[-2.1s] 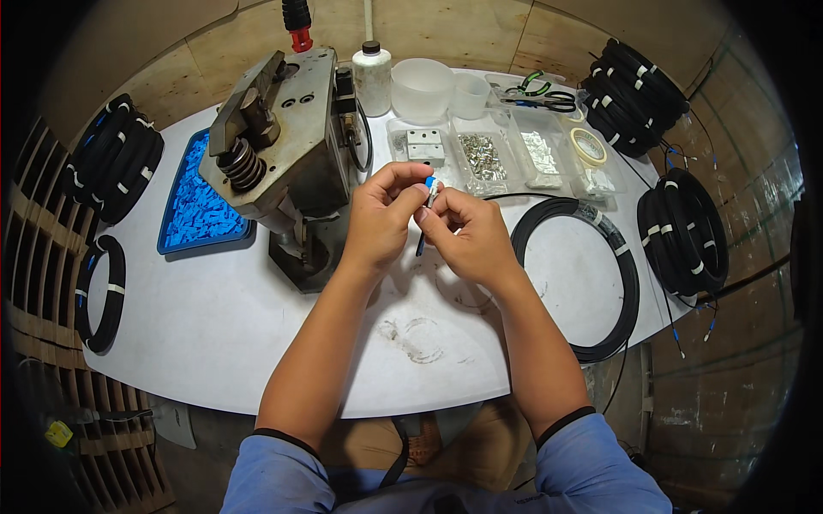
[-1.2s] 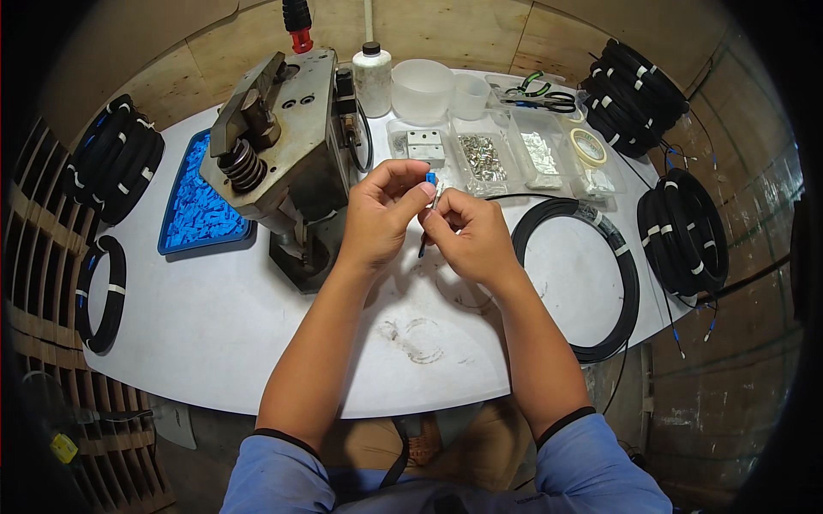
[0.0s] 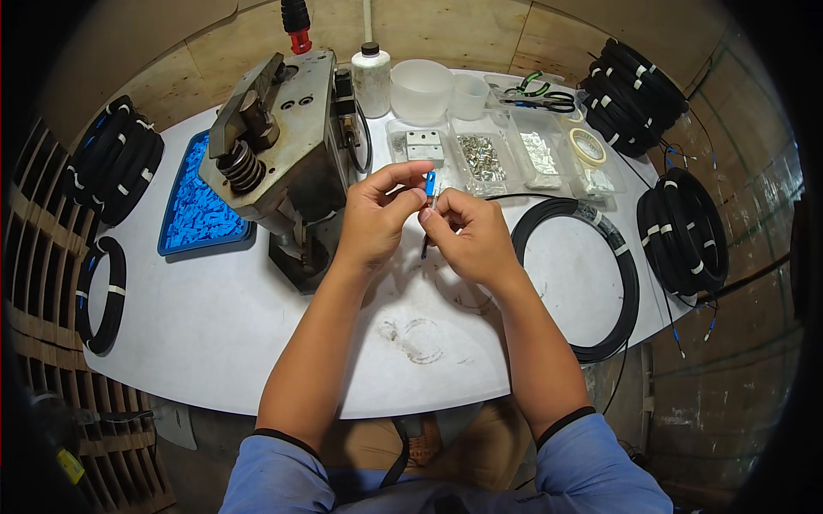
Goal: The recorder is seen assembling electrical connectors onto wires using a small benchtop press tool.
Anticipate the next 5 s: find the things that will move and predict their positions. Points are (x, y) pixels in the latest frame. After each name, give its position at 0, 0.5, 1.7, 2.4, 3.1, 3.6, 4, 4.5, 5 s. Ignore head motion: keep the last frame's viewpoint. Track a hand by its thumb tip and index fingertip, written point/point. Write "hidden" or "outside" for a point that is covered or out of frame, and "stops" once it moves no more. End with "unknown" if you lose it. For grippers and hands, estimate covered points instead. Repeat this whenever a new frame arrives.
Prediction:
left hand: (418, 196)/(425, 167) (418, 197)/(425, 169) (421, 193)/(426, 184) (420, 186)/(426, 172) (421, 186)/(421, 166) (420, 186)/(421, 168) stops

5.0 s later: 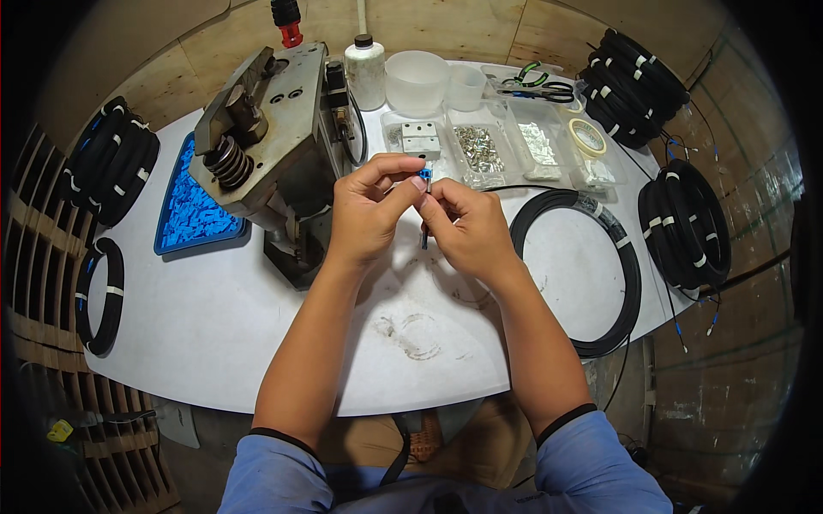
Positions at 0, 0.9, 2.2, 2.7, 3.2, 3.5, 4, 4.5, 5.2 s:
small blue connector housing: (424, 175) (425, 174) (424, 171) (421, 167) (417, 164) (414, 161) (422, 169) stops
left hand: (419, 184)/(420, 164) (419, 182)/(417, 167) (421, 179)/(418, 165) (413, 174)/(418, 159) (415, 171)/(423, 155) (413, 168)/(418, 154) (419, 177)/(426, 158) stops

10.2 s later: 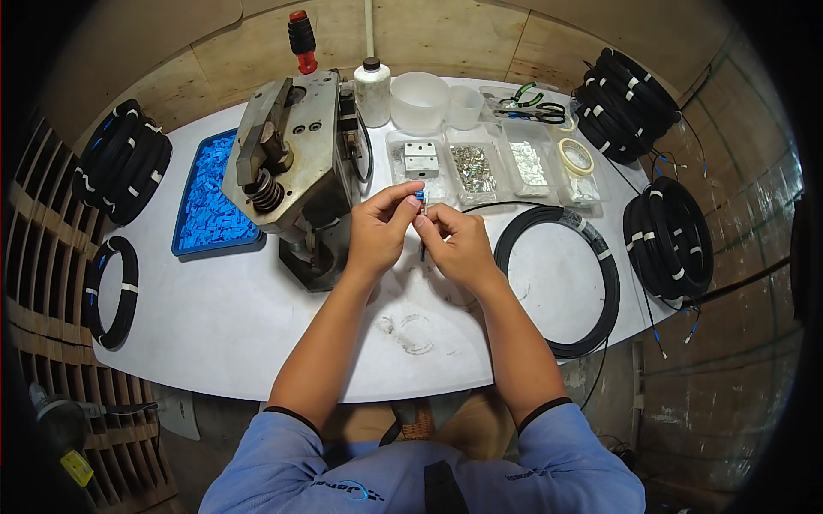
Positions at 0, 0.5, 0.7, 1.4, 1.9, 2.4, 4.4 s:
small blue connector housing: (419, 195) (406, 186) (408, 188) (412, 192) (416, 193) (411, 189) (384, 176)
coiled black cable with loose end: (423, 251) (420, 250) (420, 250) (425, 250) (426, 250) (425, 251) (411, 229)
left hand: (414, 200)/(421, 186) (404, 193)/(404, 179) (407, 193)/(408, 179) (414, 198)/(417, 182) (416, 201)/(417, 184) (407, 193)/(409, 179) (388, 184)/(383, 169)
right hand: (419, 220)/(424, 229) (416, 224)/(422, 231) (418, 221)/(423, 229) (418, 221)/(419, 225) (419, 221)/(420, 225) (417, 226)/(418, 229) (423, 256)/(420, 242)

